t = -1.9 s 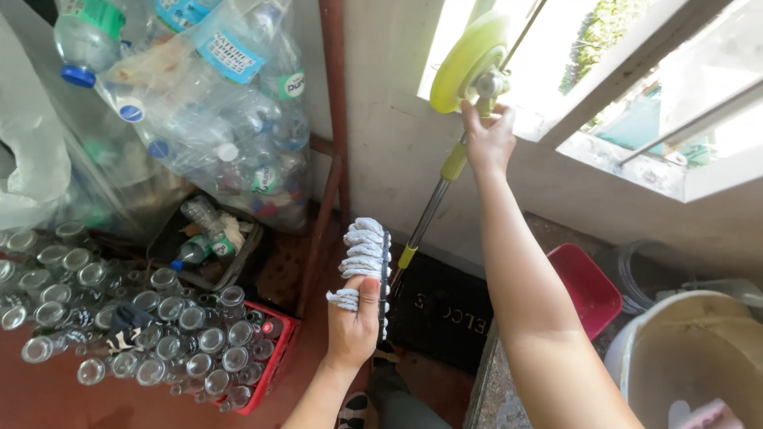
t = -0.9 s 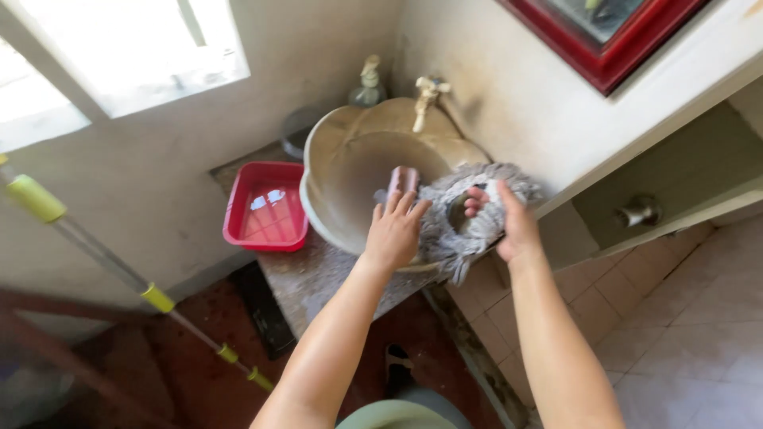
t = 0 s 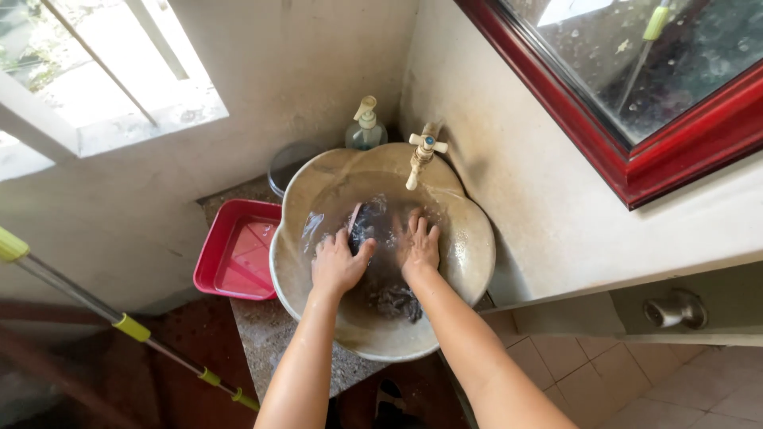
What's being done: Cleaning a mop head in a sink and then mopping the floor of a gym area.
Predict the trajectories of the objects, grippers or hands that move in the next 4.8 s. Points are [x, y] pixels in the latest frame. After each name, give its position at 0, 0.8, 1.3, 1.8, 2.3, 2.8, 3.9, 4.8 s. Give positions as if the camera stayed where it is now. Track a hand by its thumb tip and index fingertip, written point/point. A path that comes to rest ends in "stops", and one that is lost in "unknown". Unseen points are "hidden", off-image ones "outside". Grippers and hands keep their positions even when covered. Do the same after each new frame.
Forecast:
grey ring-shaped mop head: [387, 262] [436, 282] [443, 284] [438, 282] [431, 282] [429, 282] [430, 287] [445, 285]
pink scrub brush: [359, 226] [411, 212] [441, 220] [448, 218] [452, 217] [412, 209] [471, 238] [451, 227]
left hand: [373, 242]/[348, 234] [423, 232]/[407, 202] [449, 234]/[443, 211] [456, 235]/[451, 204] [461, 233]/[459, 203] [420, 220]/[413, 196] [481, 269]/[462, 242] [464, 248]/[444, 223]
right hand: [407, 240]/[398, 216] [467, 269]/[507, 267] [467, 273]/[488, 266] [463, 273]/[485, 262] [462, 275]/[483, 262] [458, 275]/[481, 263] [460, 275]/[483, 261] [483, 269]/[511, 250]

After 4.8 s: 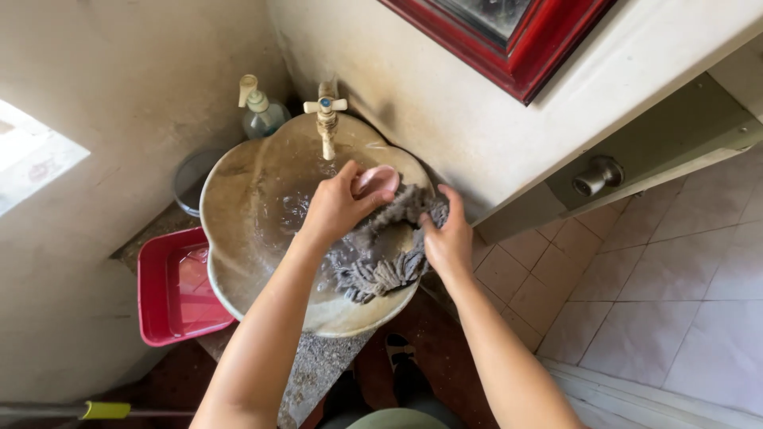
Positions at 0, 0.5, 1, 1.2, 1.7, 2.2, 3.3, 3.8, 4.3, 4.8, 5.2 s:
grey ring-shaped mop head: [387, 242] [374, 236] [394, 243] [397, 245] [401, 243] [398, 249] [396, 251] [403, 248] [392, 247] [400, 248] [389, 248]
pink scrub brush: [372, 184] [315, 209] [345, 234] [319, 208] [361, 226] [338, 202] [336, 204] [374, 224] [347, 196] [362, 242] [348, 212]
left hand: [392, 199]/[365, 182] [332, 217]/[303, 179] [350, 241]/[348, 214] [322, 222]/[325, 194] [370, 240]/[368, 210] [347, 215]/[343, 186] [349, 213]/[338, 197] [384, 240]/[366, 227] [361, 206]/[347, 195] [365, 257]/[349, 249] [356, 218]/[340, 214]
right hand: [416, 213]/[436, 184] [359, 293]/[362, 267] [362, 302]/[386, 283] [362, 307]/[386, 291] [359, 308]/[381, 290] [362, 308]/[384, 291] [355, 311]/[380, 294] stops

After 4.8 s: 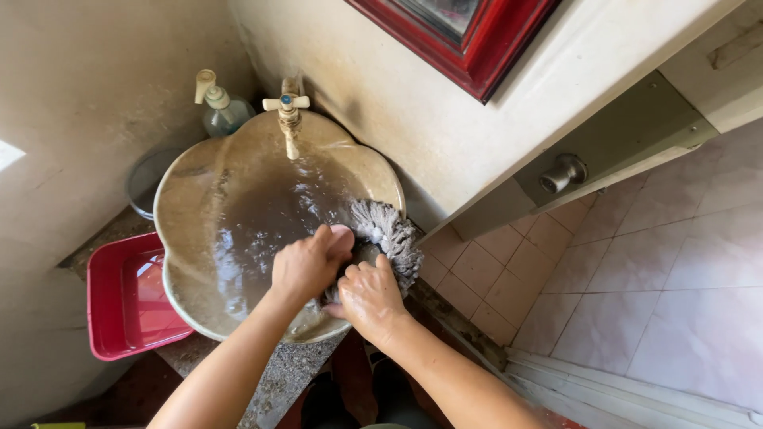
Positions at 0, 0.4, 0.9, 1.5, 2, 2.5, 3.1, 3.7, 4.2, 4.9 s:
grey ring-shaped mop head: [376, 247] [365, 247] [344, 255] [350, 253] [364, 247] [352, 251] stops
pink scrub brush: [337, 242] [323, 211] [292, 203] [269, 205] [343, 219] [338, 198] [319, 164] [350, 171] [346, 178] [315, 166]
left hand: [340, 257]/[325, 249] [332, 217]/[315, 213] [318, 187]/[295, 187] [297, 195]/[281, 183] [361, 221]/[358, 199] [351, 211]/[332, 191] [336, 180]/[313, 174] [360, 194]/[348, 174] [357, 199]/[344, 182] [328, 183]/[310, 173]
right hand: [330, 310]/[352, 291] [329, 311]/[351, 294] [342, 248]/[340, 199] [352, 215]/[368, 192] [393, 225]/[391, 220] [394, 228]/[401, 209] [390, 231]/[395, 217] stops

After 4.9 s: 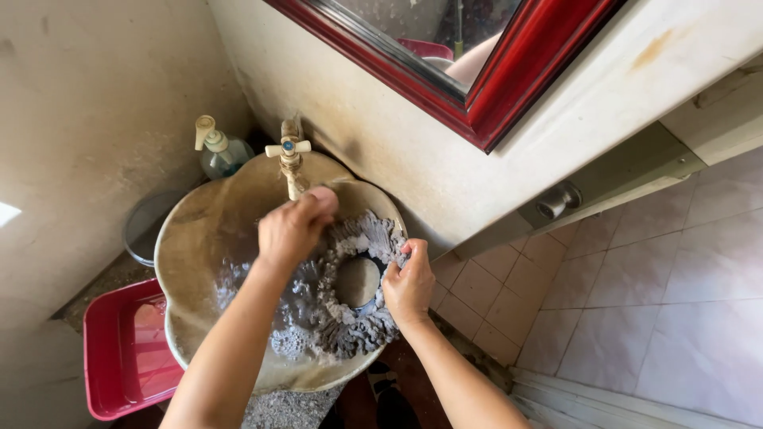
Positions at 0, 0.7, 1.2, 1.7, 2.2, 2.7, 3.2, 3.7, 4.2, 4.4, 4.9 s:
grey ring-shaped mop head: [354, 284] [356, 283] [357, 280] [362, 283] [367, 283] [361, 281] [359, 278] [358, 278] [345, 282] [341, 279] [341, 292]
pink scrub brush: [317, 205] [353, 231] [248, 241] [271, 246] [271, 246] [271, 246] [271, 246] [271, 246] [271, 246] [272, 239] [277, 247]
left hand: [329, 219]/[311, 209] [371, 247]/[357, 243] [315, 215]/[296, 196] [399, 238]/[406, 230] [376, 199]/[382, 197] [372, 212]/[373, 207] [340, 209]/[328, 220] [334, 180]/[331, 184] [239, 277]/[208, 234] [279, 259]/[248, 248] [296, 275]/[289, 240]
right hand: [396, 264]/[404, 251] [394, 265]/[402, 253] [398, 262]/[410, 252] [406, 259]/[417, 252] [403, 260]/[418, 238] [401, 246]/[415, 235] [389, 244]/[415, 236] [392, 244]/[414, 235] [366, 244]/[361, 228] [333, 305]/[356, 291] [359, 279]/[350, 263]

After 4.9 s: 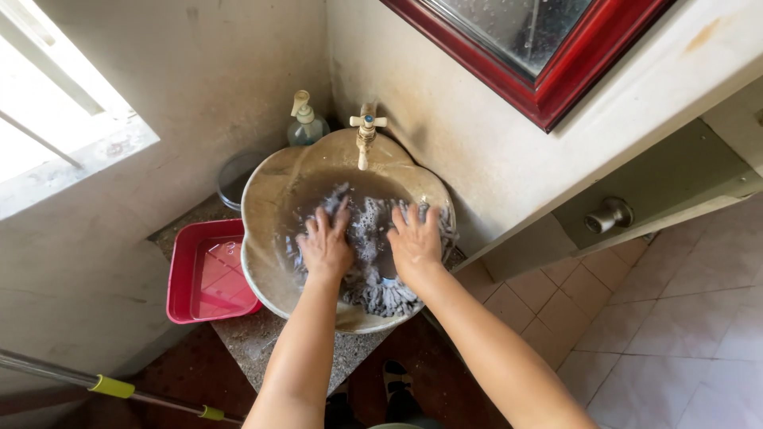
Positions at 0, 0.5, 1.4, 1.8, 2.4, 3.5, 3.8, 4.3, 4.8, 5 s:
grey ring-shaped mop head: [384, 256] [393, 245] [399, 243] [401, 241] [397, 244] [402, 242] [401, 245] [399, 240] stops
pink scrub brush: [335, 207] [347, 206] [404, 191] [374, 174] [374, 185] [363, 242] [378, 228] [361, 243] [334, 248] [367, 225]
left hand: [344, 239]/[344, 208] [344, 227]/[340, 217] [414, 212]/[390, 199] [387, 193]/[368, 180] [385, 204]/[370, 187] [367, 258]/[350, 246] [395, 242]/[372, 244] [367, 259]/[351, 251] [339, 262]/[327, 251] [374, 237]/[361, 222]
right hand: [402, 245]/[395, 233] [428, 233]/[431, 213] [422, 238]/[447, 215] [421, 238]/[448, 214] [419, 236]/[449, 209] [427, 239]/[453, 210] stops

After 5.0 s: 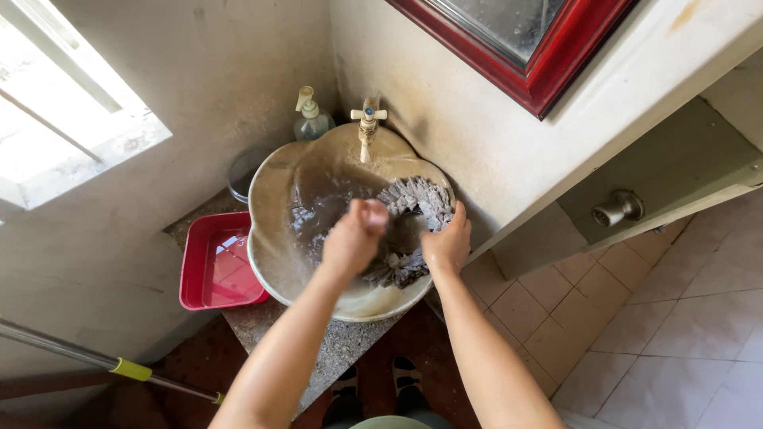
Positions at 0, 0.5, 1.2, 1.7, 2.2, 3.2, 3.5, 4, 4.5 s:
grey ring-shaped mop head: [405, 231] [411, 229] [403, 202] [377, 224] [361, 241] [364, 245] [354, 242] [361, 252] [343, 238]
pink scrub brush: [371, 217] [335, 213] [341, 210] hidden hidden hidden [316, 206] [229, 249] [250, 255]
left hand: [378, 230]/[366, 215] [340, 218]/[348, 193] [362, 201]/[359, 199] [368, 192]/[353, 182] [358, 180]/[355, 201] [313, 208]/[311, 208] [294, 212]/[281, 195] [218, 256]/[196, 268] [215, 247]/[212, 234]
right hand: [427, 233]/[458, 206] [428, 235]/[457, 204] [425, 198]/[429, 192] [397, 217]/[431, 207] [359, 198]/[374, 199] [347, 207]/[361, 198] [359, 202]/[349, 198] [333, 241]/[331, 230] [335, 189]/[343, 176]

